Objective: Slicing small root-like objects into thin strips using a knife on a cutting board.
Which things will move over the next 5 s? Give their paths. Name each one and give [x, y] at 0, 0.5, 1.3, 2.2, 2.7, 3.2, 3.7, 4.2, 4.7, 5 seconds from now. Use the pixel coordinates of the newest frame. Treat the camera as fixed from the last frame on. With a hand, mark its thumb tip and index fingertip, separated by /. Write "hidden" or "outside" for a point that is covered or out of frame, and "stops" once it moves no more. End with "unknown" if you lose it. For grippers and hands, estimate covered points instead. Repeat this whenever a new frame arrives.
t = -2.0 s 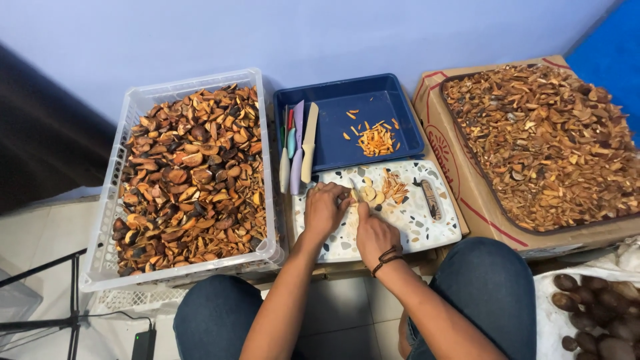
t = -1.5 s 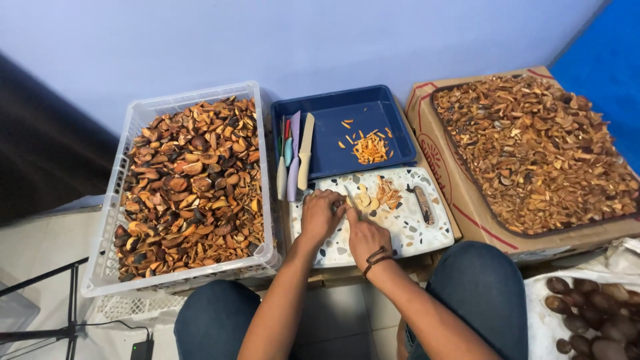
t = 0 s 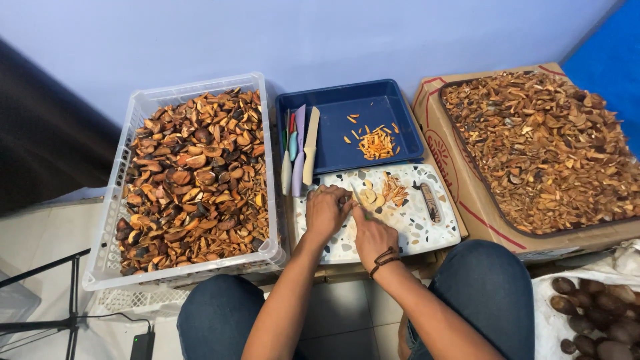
green-handled knife: [359, 203] [363, 207] [359, 204] [373, 203] [364, 204] [361, 205] [359, 202] stops
right hand: [361, 224]/[359, 219] [364, 224]/[369, 218] [358, 223]/[355, 217] [370, 213]/[375, 204] [368, 223]/[370, 212] [365, 224]/[367, 215] [360, 224]/[363, 214] [355, 220]/[354, 212] [361, 218]/[361, 207] [361, 218]/[360, 210]

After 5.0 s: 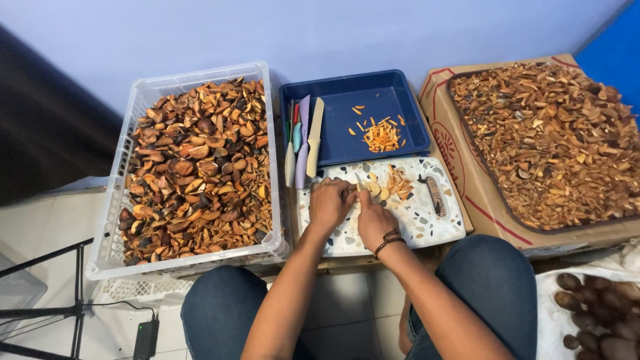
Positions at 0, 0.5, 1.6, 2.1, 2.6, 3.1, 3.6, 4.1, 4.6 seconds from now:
right hand: [365, 211]/[363, 204] [372, 222]/[367, 203] [370, 226]/[367, 208] [373, 217]/[374, 205] [370, 218]/[369, 208] [369, 218]/[369, 206] stops

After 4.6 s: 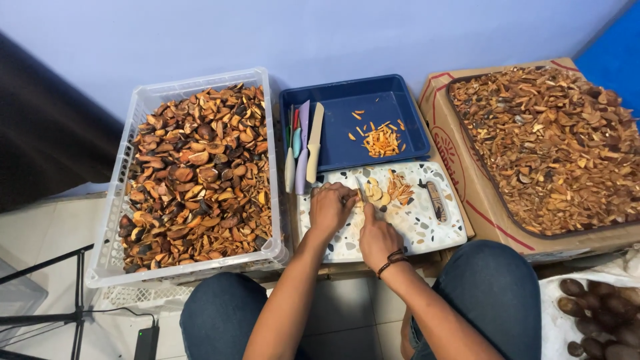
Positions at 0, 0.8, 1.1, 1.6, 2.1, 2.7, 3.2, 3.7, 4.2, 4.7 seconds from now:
green-handled knife: [364, 200] [364, 201] [368, 211] [369, 210] [379, 203] [368, 204] [363, 203] stops
left hand: [356, 200]/[356, 196] [357, 199]/[355, 195] [355, 200]/[353, 192] [355, 201]/[354, 175] [352, 199]/[356, 191] [355, 198]/[354, 194] [355, 198]/[353, 196] stops
right hand: [366, 225]/[367, 213] [366, 229]/[368, 214] [372, 231]/[373, 217] [369, 223]/[369, 202] [373, 212]/[376, 209] [371, 221]/[372, 206] [365, 226]/[368, 215] [365, 226]/[366, 219] [364, 225]/[367, 218] [359, 222]/[359, 214]

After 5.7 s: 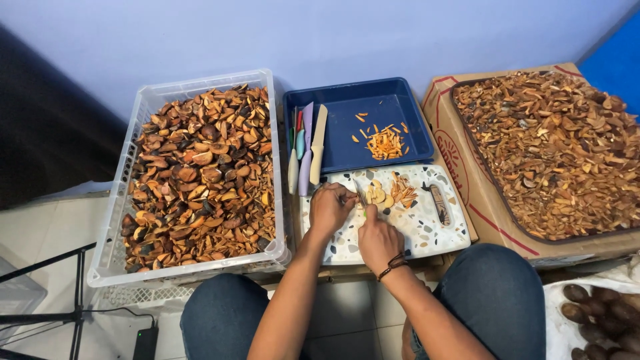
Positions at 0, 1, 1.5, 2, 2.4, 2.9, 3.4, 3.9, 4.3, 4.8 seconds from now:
green-handled knife: [364, 203] [361, 202] [360, 204] [361, 206] [377, 200] [374, 194] [380, 191] [372, 189] [386, 186] [366, 197]
pale tan root slice: hidden hidden hidden hidden hidden hidden [370, 196] [368, 199] [373, 198] [358, 200]
left hand: [356, 202]/[356, 200] [357, 202]/[355, 200] [357, 201]/[354, 202] [356, 202]/[353, 202] [358, 202]/[364, 188] [358, 197]/[355, 195] [361, 199]/[358, 195] [353, 197]/[354, 186] [355, 195]/[360, 185] [355, 200]/[354, 196]
right hand: [367, 226]/[368, 217] [364, 228]/[367, 216] [364, 230]/[364, 216] [362, 227]/[362, 215] [374, 214]/[382, 206] [370, 211]/[379, 207] [374, 207]/[381, 203] [368, 205]/[376, 204] [375, 204]/[382, 203] [365, 215]/[366, 211]

